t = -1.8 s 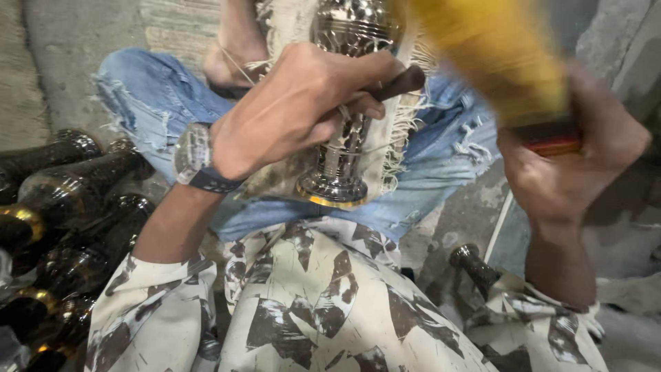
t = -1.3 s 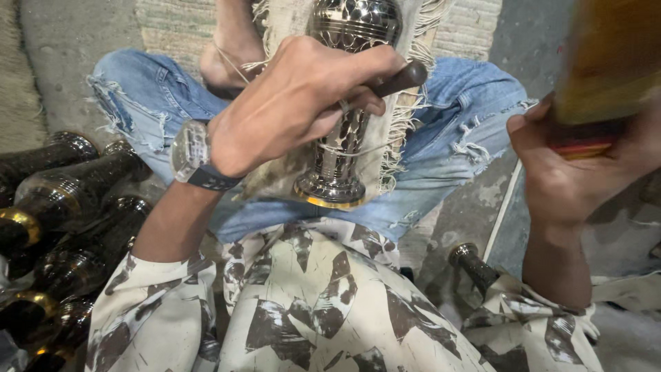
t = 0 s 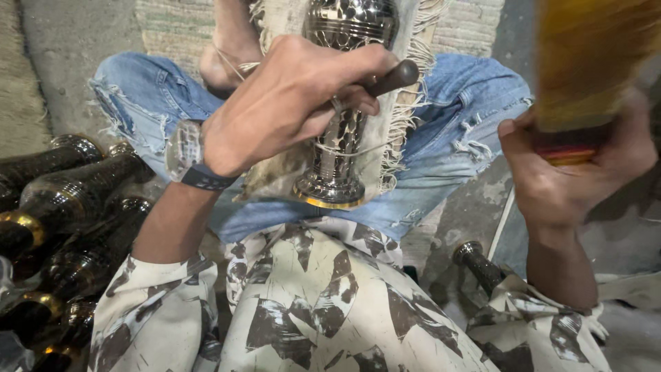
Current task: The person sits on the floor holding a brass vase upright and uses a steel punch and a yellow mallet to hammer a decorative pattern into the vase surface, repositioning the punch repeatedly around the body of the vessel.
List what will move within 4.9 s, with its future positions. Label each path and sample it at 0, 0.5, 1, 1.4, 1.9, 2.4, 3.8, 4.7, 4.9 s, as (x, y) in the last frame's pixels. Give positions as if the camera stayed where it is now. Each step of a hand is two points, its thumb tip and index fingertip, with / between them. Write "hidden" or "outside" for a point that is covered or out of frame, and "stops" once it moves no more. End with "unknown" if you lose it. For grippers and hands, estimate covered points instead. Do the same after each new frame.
yellow wooden mallet: (589, 64) (459, 66) (615, 69) (611, 70) (539, 73) (606, 83) (517, 100) (600, 221) (553, 233)
steel punch: (390, 80) (380, 85) (389, 79) (387, 81) (386, 82) (386, 86) (380, 89) (228, 27) (290, 75)
left hand: (340, 99)/(378, 70) (344, 101)/(369, 81) (338, 100)/(375, 70) (351, 94)/(379, 68) (349, 89)/(383, 63) (329, 98)/(377, 67) (329, 98)/(372, 73) (207, 33)/outside (335, 72)/(326, 37)
right hand: (509, 130)/(558, 101) (499, 131)/(529, 86) (518, 130)/(570, 86) (512, 129)/(563, 89) (512, 139)/(540, 114) (554, 155)/(600, 133) (511, 170)/(538, 139) (500, 181)/(539, 173) (474, 178)/(505, 164)

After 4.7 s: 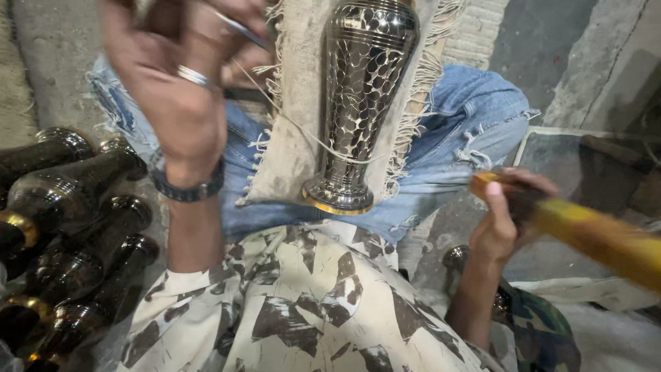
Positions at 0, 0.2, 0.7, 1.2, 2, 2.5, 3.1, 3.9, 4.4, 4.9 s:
yellow wooden mallet: (584, 229) (539, 240) (625, 118) (640, 19) (621, 3) (569, 19) (505, 29) (519, 44) (605, 14) (641, 20)
steel punch: (240, 28) (302, 79) (420, 85) (420, 77) (421, 74) (421, 76) (407, 83) (411, 79) (414, 76) (415, 73)
left hand: (218, 33)/outside (346, 79)/(340, 44) (394, 100)/(421, 68) (397, 105)/(414, 62) (390, 100)/(410, 67) (355, 101)/(408, 62) (346, 118)/(410, 60) (347, 105)/(406, 57) (347, 107)/(400, 65) (351, 96)/(399, 66)
right hand: (491, 189)/(528, 182) (466, 185)/(496, 172) (518, 124)/(562, 117) (535, 74)/(571, 39) (568, 67)/(564, 45) (564, 55)/(571, 44) (548, 62)/(557, 52) (557, 65)/(575, 29) (565, 63)/(571, 57) (566, 63)/(578, 44)

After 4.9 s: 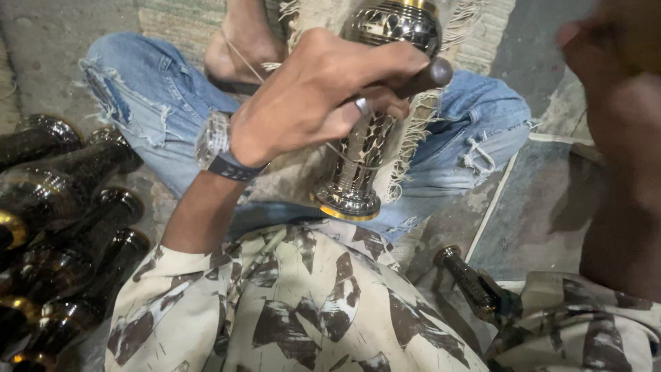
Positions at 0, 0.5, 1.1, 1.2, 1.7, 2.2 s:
yellow wooden mallet: (642, 36) (636, 33) (479, 36) (630, 20) (612, 45) (566, 44)
steel punch: (424, 79) (424, 78) (409, 88) (423, 81) stops
right hand: (567, 73)/(580, 56) (565, 79)/(571, 49) (563, 78)/(568, 52) (566, 80)/(572, 54) stops

